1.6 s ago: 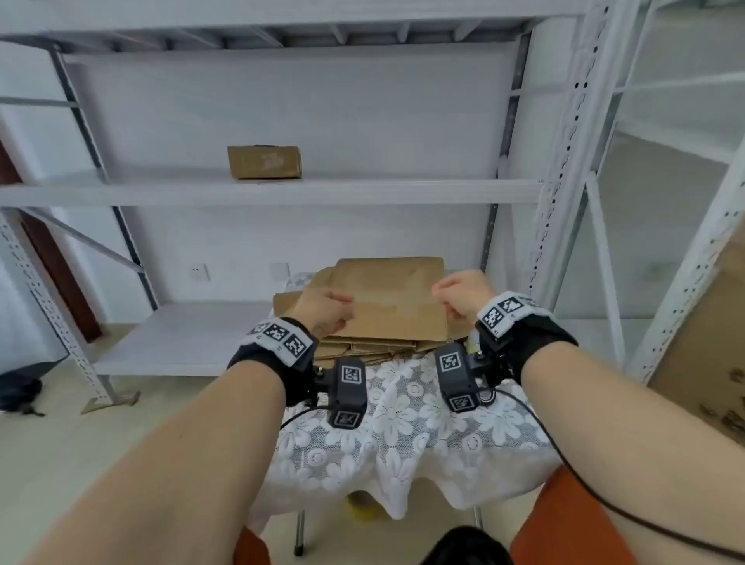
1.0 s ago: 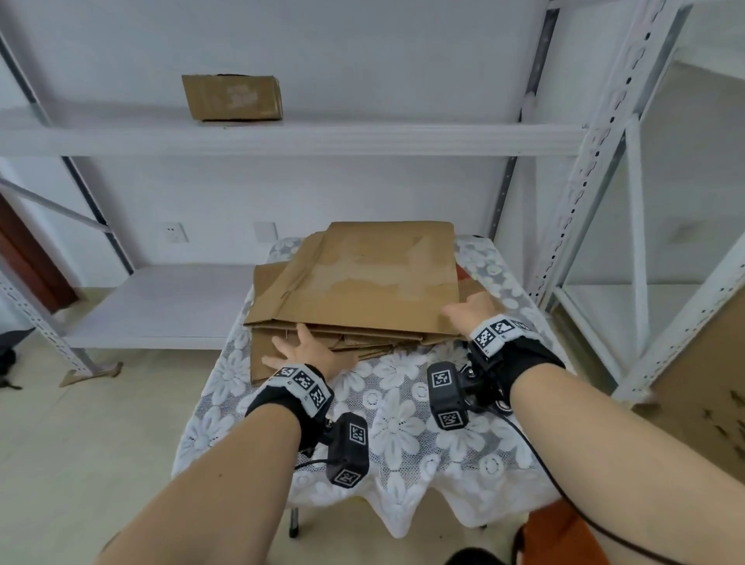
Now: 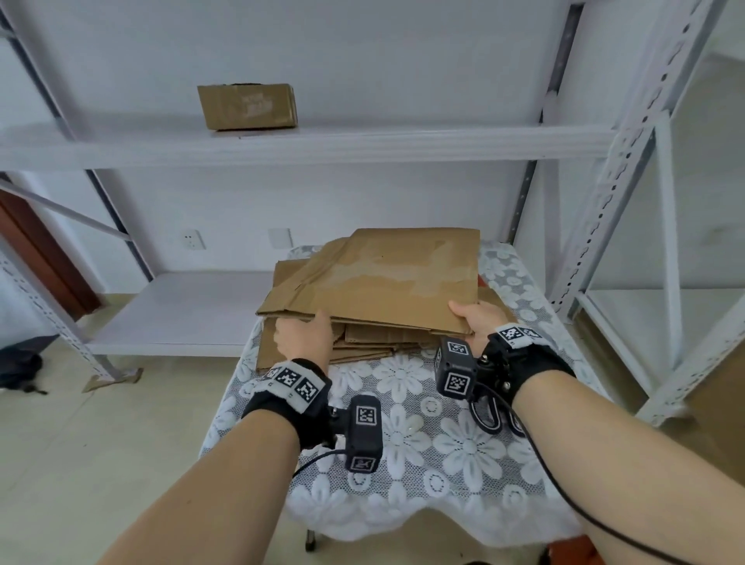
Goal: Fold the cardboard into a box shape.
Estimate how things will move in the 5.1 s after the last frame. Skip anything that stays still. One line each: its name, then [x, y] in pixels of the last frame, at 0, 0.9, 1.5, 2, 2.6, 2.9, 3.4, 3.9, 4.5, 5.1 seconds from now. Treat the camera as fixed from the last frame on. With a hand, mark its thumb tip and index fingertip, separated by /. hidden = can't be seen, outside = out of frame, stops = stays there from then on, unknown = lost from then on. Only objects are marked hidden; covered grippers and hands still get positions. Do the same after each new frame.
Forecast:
brown cardboard box: [384, 280] [332, 290] [332, 304] [345, 295] [341, 260] [359, 230] [334, 267] [364, 311] [367, 310] [383, 317]
left hand: [331, 313]/[304, 329] [317, 312]/[324, 331] [338, 341]/[339, 322] [342, 341]/[344, 324] [347, 282]/[343, 266] [318, 257]/[300, 225] [314, 266]/[206, 226] [324, 328]/[230, 288] [296, 349]/[278, 303] [314, 342]/[299, 330]
right hand: [446, 309]/[450, 307] [390, 335]/[404, 280] [358, 347]/[376, 301] [365, 332]/[382, 292] [429, 256]/[414, 228] [414, 245]/[410, 237] [416, 267]/[403, 245] [419, 277]/[384, 261] [381, 290]/[386, 295] [385, 330]/[385, 323]

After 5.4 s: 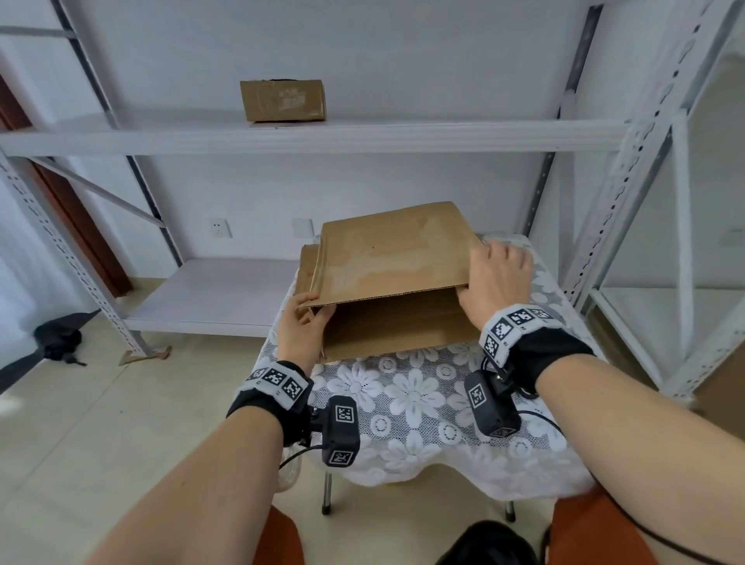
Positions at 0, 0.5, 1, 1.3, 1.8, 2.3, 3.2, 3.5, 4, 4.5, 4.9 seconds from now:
left hand: [333, 304]/[320, 294] [338, 306]/[325, 295] [331, 320]/[324, 299] [333, 309]/[322, 296] [325, 312]/[318, 295] [322, 309]/[317, 290] [315, 330]/[305, 286] [312, 327]/[302, 317] [285, 296]/[311, 306] [354, 319]/[307, 301] [335, 315]/[297, 302]
right hand: [461, 285]/[472, 252] [459, 283]/[465, 285] [481, 297]/[509, 259] [513, 321]/[509, 298] [466, 293]/[484, 278] [465, 280]/[487, 301] [437, 288]/[462, 275] [444, 287]/[466, 279] [526, 269]/[496, 285] [473, 298]/[482, 295] [469, 296]/[510, 282]

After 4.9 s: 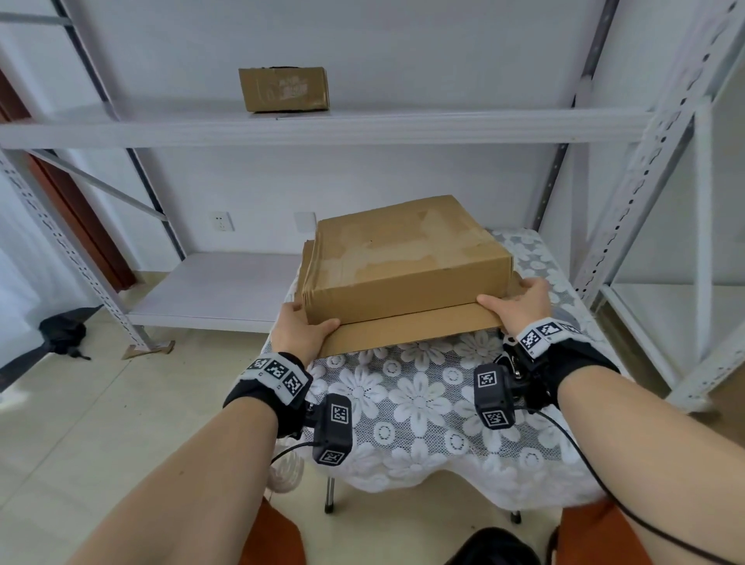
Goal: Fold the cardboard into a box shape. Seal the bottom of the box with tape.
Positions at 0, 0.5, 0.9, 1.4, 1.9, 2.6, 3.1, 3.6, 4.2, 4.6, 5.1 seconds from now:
roll of yellowish clear tape: hidden [555, 321] [555, 321] [555, 321] [525, 294] [480, 251] [413, 284] [415, 292] [418, 284] [420, 276] [417, 291]
left hand: [337, 317]/[298, 302] [403, 360]/[393, 283] [388, 336]/[396, 307] [387, 333]/[388, 313] [428, 325]/[433, 298] [422, 330]/[430, 297] [393, 335]/[390, 299] [403, 281]/[401, 303] [402, 360]/[395, 293] [391, 318]/[401, 286] [399, 306]/[401, 281]
right hand: [477, 297]/[521, 282] [468, 322]/[487, 332] [501, 344]/[492, 351] [478, 348]/[467, 296] [496, 325]/[499, 306] [462, 270]/[464, 272] [395, 332]/[400, 304] [397, 333]/[401, 312] [399, 311]/[407, 310] [398, 294]/[402, 310] [402, 273]/[399, 303]

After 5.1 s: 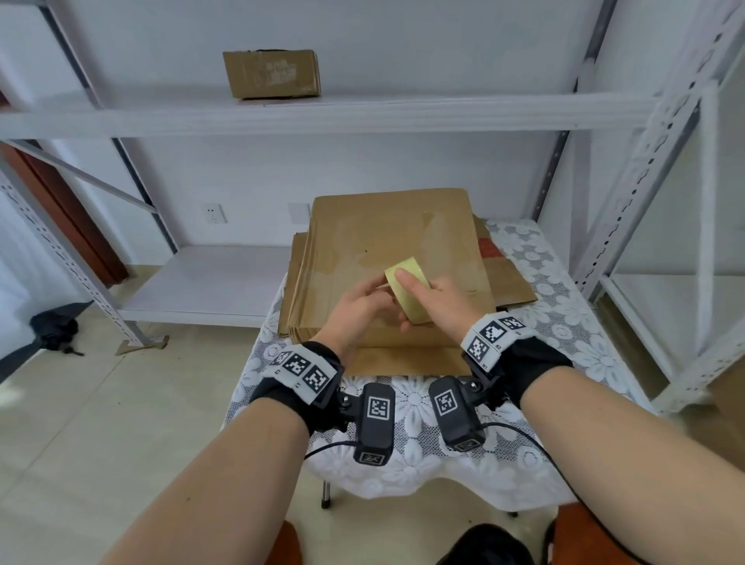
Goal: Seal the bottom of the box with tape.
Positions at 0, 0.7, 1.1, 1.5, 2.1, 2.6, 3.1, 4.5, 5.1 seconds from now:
roll of yellowish clear tape: [411, 290] [415, 301] [430, 265] [424, 272] [397, 284] [408, 298] [408, 302] [408, 299] [416, 301]
left hand: [392, 305]/[395, 278] [393, 277]/[399, 274] [389, 267]/[415, 312] [415, 273]/[416, 290] [414, 300]/[379, 261] [400, 304]/[378, 281] [375, 295]/[383, 295] [375, 286]/[373, 289] [365, 281]/[365, 284]
right hand: [396, 270]/[393, 302] [421, 255]/[385, 294] [432, 272]/[432, 313] [421, 321]/[408, 305] [394, 286]/[400, 300] [402, 292]/[424, 320] [397, 296]/[424, 322] [395, 274]/[415, 300] [385, 297]/[408, 307]

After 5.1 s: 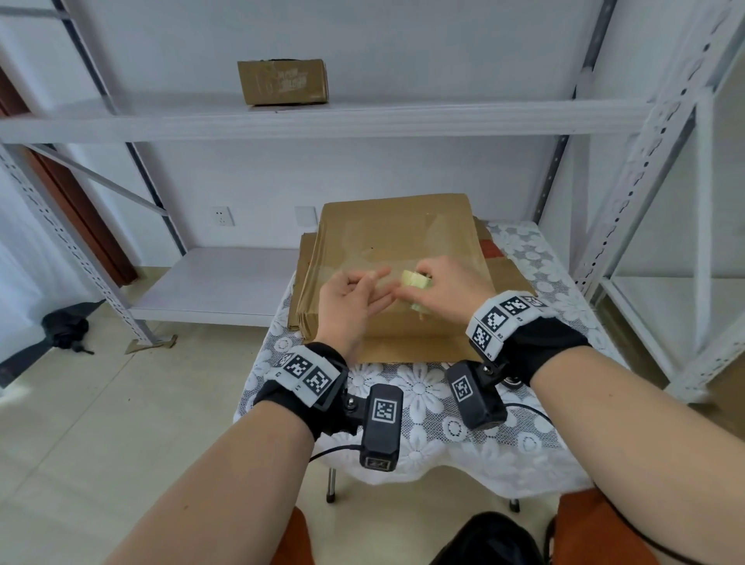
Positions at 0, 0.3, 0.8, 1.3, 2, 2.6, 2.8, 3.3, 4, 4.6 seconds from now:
roll of yellowish clear tape: [421, 291] [423, 320] [377, 389] [405, 370] [407, 332] [412, 318] [418, 306] [452, 261] [443, 283] [436, 279]
left hand: [373, 273]/[373, 276] [366, 269]/[363, 273] [357, 302]/[366, 306] [367, 326]/[378, 328] [373, 315]/[378, 312] [375, 295]/[385, 295] [350, 299]/[348, 269] [391, 339]/[383, 284] [382, 373]/[380, 293] [375, 321]/[369, 296]
right hand: [392, 289]/[413, 299] [402, 298]/[405, 280] [386, 362]/[388, 334] [413, 365]/[405, 353] [402, 292]/[410, 294] [387, 303]/[382, 306] [389, 287]/[388, 299] [413, 268]/[411, 279] [416, 289]/[416, 302] [409, 287]/[410, 300]

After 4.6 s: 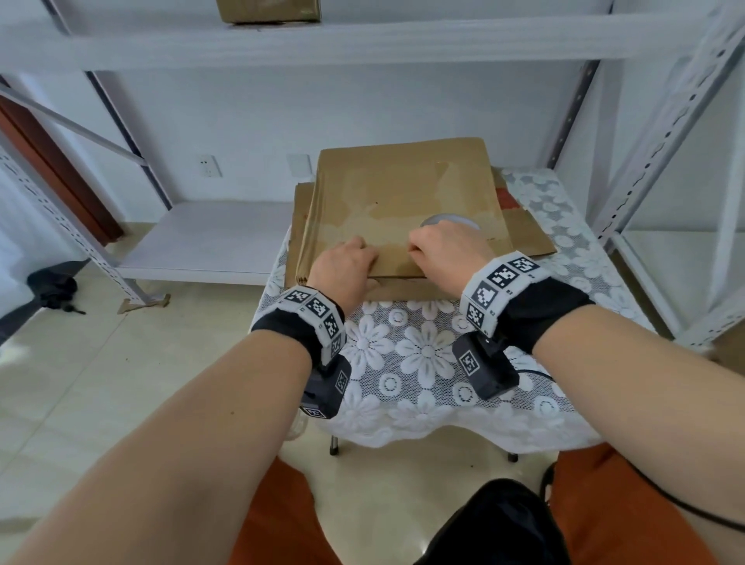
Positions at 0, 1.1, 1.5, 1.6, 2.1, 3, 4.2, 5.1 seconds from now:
roll of yellowish clear tape: [451, 233] [401, 246] [375, 290] [376, 299] [352, 321] [349, 320] [334, 304] [360, 297]
left hand: [381, 280]/[373, 252] [341, 285]/[329, 266] [330, 290]/[327, 271] [327, 291]/[325, 279] [319, 286]/[314, 273] [322, 293]/[316, 287] [309, 283]/[305, 286] [303, 285]/[297, 290]
right hand: [419, 243]/[420, 257] [365, 275]/[370, 277] [346, 276]/[352, 293] [342, 277]/[346, 297] [313, 295]/[323, 300] [319, 279]/[325, 299] [335, 342]/[366, 322] [338, 322]/[373, 295]

